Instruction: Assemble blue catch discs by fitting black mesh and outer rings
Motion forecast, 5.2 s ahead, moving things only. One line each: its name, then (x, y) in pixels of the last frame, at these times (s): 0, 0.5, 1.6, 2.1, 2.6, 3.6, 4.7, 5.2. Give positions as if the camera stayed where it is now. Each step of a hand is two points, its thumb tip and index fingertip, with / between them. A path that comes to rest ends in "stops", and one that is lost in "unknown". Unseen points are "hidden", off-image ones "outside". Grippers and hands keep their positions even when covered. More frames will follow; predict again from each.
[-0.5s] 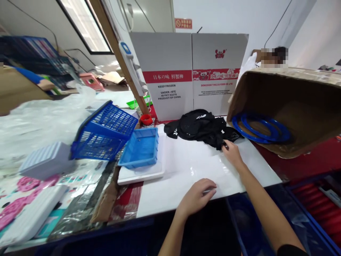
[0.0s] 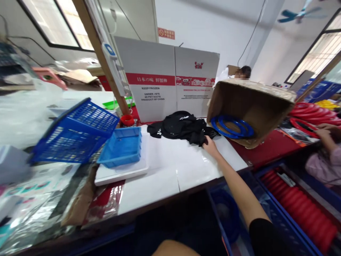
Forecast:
bunch of black mesh pieces: (181, 127) (181, 127) (188, 127) (188, 126) (181, 124) stops
large blue plastic ring: hidden hidden hidden hidden (244, 208) (193, 194) (189, 181) (193, 178)
black Throw Ball mesh piece: hidden hidden hidden hidden hidden hidden (215, 127) (200, 152)

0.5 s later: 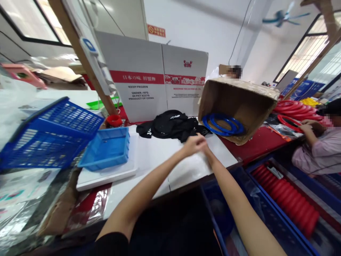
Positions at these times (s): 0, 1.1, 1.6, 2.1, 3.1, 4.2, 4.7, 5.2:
bunch of black mesh pieces: (172, 126) (179, 126) (179, 125) (171, 123) stops
large blue plastic ring: hidden hidden hidden (233, 202) (184, 192) (180, 180) (185, 177) (179, 171)
black Throw Ball mesh piece: hidden hidden hidden hidden hidden (205, 125) (191, 151) (188, 154)
left hand: (200, 140)/(197, 140) (183, 149)/(182, 145) (184, 142)/(185, 137) (187, 135)/(187, 131) (181, 148)/(179, 152) (161, 157)/(165, 151) (163, 160)/(164, 152) (177, 146)/(172, 149)

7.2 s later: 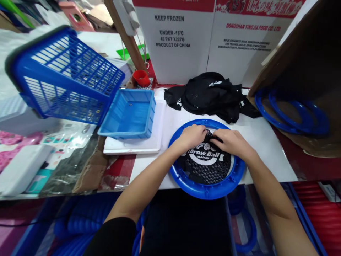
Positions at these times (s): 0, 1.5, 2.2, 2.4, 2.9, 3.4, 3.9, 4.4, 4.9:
black Throw Ball mesh piece: (205, 157) (220, 158) (211, 150) (212, 150) (216, 150) (219, 156) (216, 153) (218, 156) (213, 155)
left hand: (205, 130)/(204, 135) (220, 154)/(218, 146) (200, 131)/(207, 128) (196, 124)/(203, 122) (227, 178)/(229, 156) (219, 136)/(221, 128) (216, 126)/(218, 126) (222, 149)/(227, 140) (208, 177)/(226, 159)
right hand: (212, 139)/(215, 141) (220, 131)/(220, 135) (221, 131)/(219, 133) (223, 129)/(220, 132) (226, 126)/(224, 128) (224, 128)/(223, 131) (221, 125)/(221, 129) (218, 126)/(219, 130) (219, 127)/(218, 130)

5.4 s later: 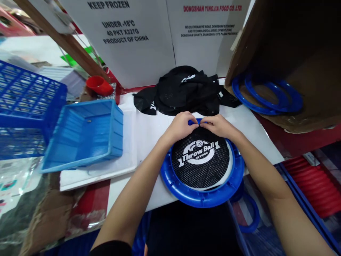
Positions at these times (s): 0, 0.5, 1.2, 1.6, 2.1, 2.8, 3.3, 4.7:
large blue plastic ring: (202, 163) (202, 163) (202, 163) (202, 163) (203, 170) (191, 170) (193, 171) (191, 164)
black Throw Ball mesh piece: (200, 156) (200, 156) (200, 156) (201, 155) (201, 155) (190, 159) stops
left hand: (196, 125)/(198, 126) (194, 123)/(196, 124) (195, 124)/(195, 126) (199, 135)/(200, 130) (206, 180)/(208, 180) (197, 185)/(205, 184) (196, 195)/(200, 196) (193, 201)/(199, 202)
right hand: (200, 126)/(198, 128) (198, 124)/(198, 127) (202, 124)/(202, 127) (204, 123)/(203, 125) (215, 191)/(212, 187) (211, 180)/(202, 180) (215, 185)/(206, 194) (212, 188)/(210, 195)

